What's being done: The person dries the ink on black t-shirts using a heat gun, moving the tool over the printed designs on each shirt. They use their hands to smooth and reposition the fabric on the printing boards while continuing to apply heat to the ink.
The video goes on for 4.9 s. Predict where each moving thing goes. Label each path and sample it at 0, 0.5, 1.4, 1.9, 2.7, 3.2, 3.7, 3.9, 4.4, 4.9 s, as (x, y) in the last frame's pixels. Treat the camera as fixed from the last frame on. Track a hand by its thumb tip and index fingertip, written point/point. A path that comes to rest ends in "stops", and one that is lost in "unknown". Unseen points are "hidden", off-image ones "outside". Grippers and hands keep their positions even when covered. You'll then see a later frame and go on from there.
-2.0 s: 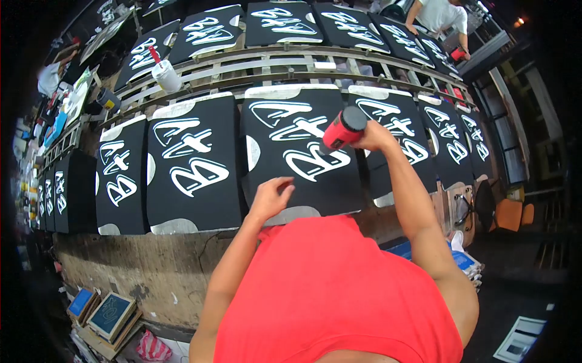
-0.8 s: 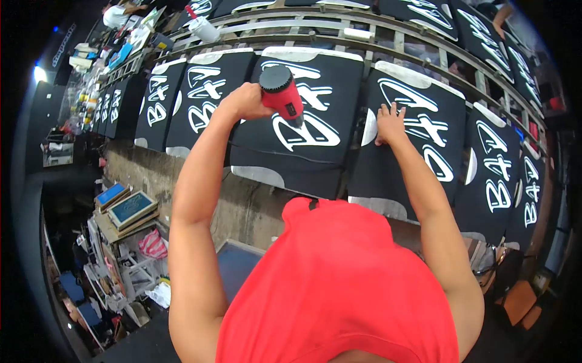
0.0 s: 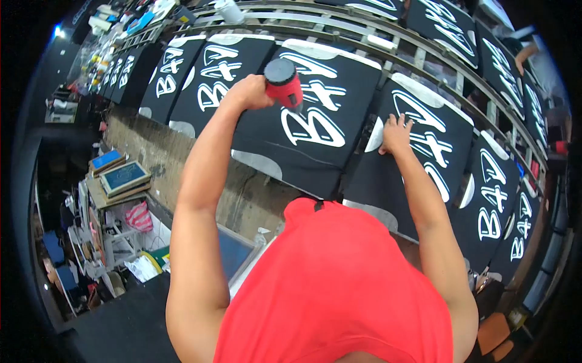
red heat gun: (285, 85) (267, 93) (302, 111) (338, 116) (312, 82) (289, 88) (265, 92) (267, 105) (282, 110) (295, 95)
left hand: (271, 98)/(266, 89) (255, 107)/(248, 100) (288, 125)/(286, 115) (320, 128)/(317, 118) (297, 92)/(291, 84) (276, 97)/(270, 91) (254, 106)/(250, 102) (255, 119)/(250, 112) (270, 124)/(265, 117) (281, 111)/(276, 103)

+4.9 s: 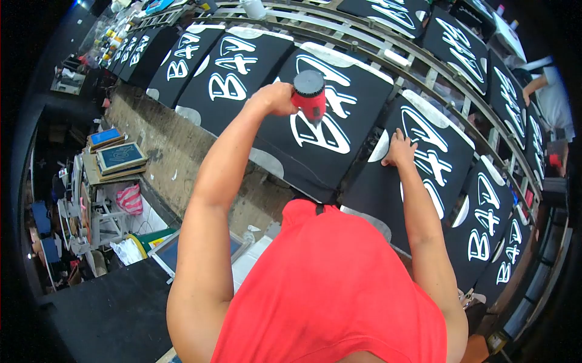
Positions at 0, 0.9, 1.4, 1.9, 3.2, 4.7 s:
red heat gun: (310, 96) (305, 101) (323, 90) (349, 111) (281, 90) (361, 146)
left hand: (294, 110)/(290, 102) (290, 115)/(286, 107) (308, 101)/(305, 92) (331, 120)/(329, 111) (268, 103)/(265, 94) (363, 189)/(359, 157)
right hand: (385, 162)/(397, 132) (387, 164)/(397, 132) (387, 163)/(397, 132) (387, 163)/(397, 132) (386, 163)/(398, 131) (339, 181)/(349, 151)

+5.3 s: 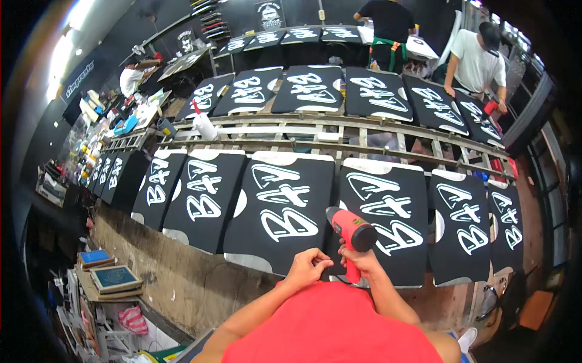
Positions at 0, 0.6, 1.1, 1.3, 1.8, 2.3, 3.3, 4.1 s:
red heat gun: (351, 229) (313, 249) (353, 272) (387, 280) (474, 279) (481, 268) (446, 193) (419, 162)
left hand: (331, 259)/(326, 257) (285, 245)/(287, 249) outside unknown
right hand: (341, 249)/(341, 239) (307, 268)/(309, 262) (338, 288)/(345, 275) (374, 295)/(374, 291) (463, 297)/(473, 280) (475, 290)/(487, 268) (444, 203)/(447, 197) (422, 173)/(425, 164)

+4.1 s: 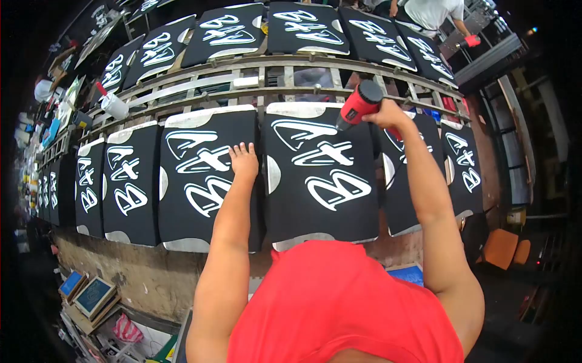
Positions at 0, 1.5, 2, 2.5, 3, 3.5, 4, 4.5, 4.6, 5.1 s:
red heat gun: (360, 104) (279, 100) (308, 94) (355, 102) (336, 98) (292, 93) (292, 100) (331, 103) (338, 103) (355, 113)
right hand: (364, 118)/(368, 106) (282, 113)/(285, 99) (312, 108)/(318, 96) (357, 115)/(360, 100) (339, 111)/(342, 100) (295, 111)/(300, 98) (296, 117)/(302, 101) (337, 118)/(338, 102) (343, 118)/(345, 103) (359, 124)/(362, 112)

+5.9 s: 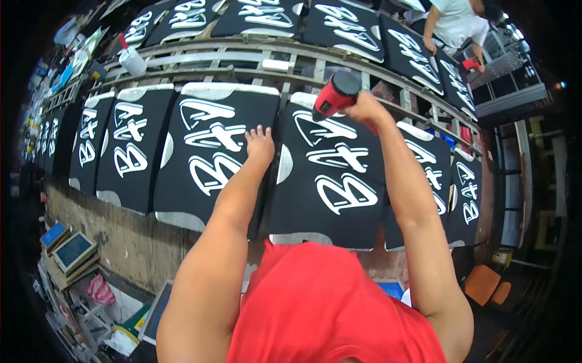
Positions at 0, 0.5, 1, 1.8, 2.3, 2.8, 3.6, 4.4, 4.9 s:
red heat gun: (336, 95) (311, 95) (344, 131) (393, 129) (364, 117) (342, 123) (315, 95) (361, 121) (401, 129)
left hand: (263, 156)/(266, 124) (268, 140)/(266, 125) (271, 141)/(267, 126) (267, 141)/(266, 127) (268, 140)/(266, 125) (262, 166)/(268, 127) (260, 169)/(267, 127) (268, 145)/(267, 128) (273, 138)/(271, 128)
right hand: (338, 110)/(343, 101) (313, 106)/(314, 92) (347, 146)/(344, 125) (395, 142)/(398, 129) (369, 133)/(371, 120) (349, 141)/(354, 129) (320, 111)/(323, 96) (365, 136)/(361, 116) (408, 148)/(416, 140)

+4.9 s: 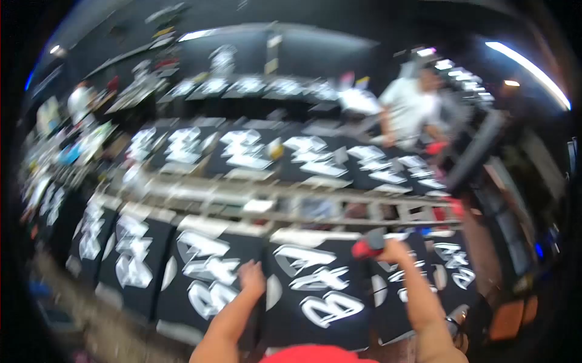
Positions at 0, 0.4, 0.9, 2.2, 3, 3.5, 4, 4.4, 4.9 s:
red heat gun: (368, 245) (364, 253) (332, 245) (362, 257) (329, 261) (306, 267) (330, 258) (339, 252) (365, 256)
left hand: (262, 271)/(259, 263) (253, 296)/(255, 265) (257, 279)/(256, 263) (253, 287)/(259, 264) (258, 275)/(258, 263) (257, 274)/(257, 264) unknown
right hand: (377, 258)/(383, 249) (368, 267)/(371, 257) (342, 257)/(343, 248) (366, 270)/(366, 257) (338, 276)/(335, 265) (316, 280)/(312, 269) (336, 270)/(334, 258) (344, 266)/(343, 252) (369, 267)/(369, 255)

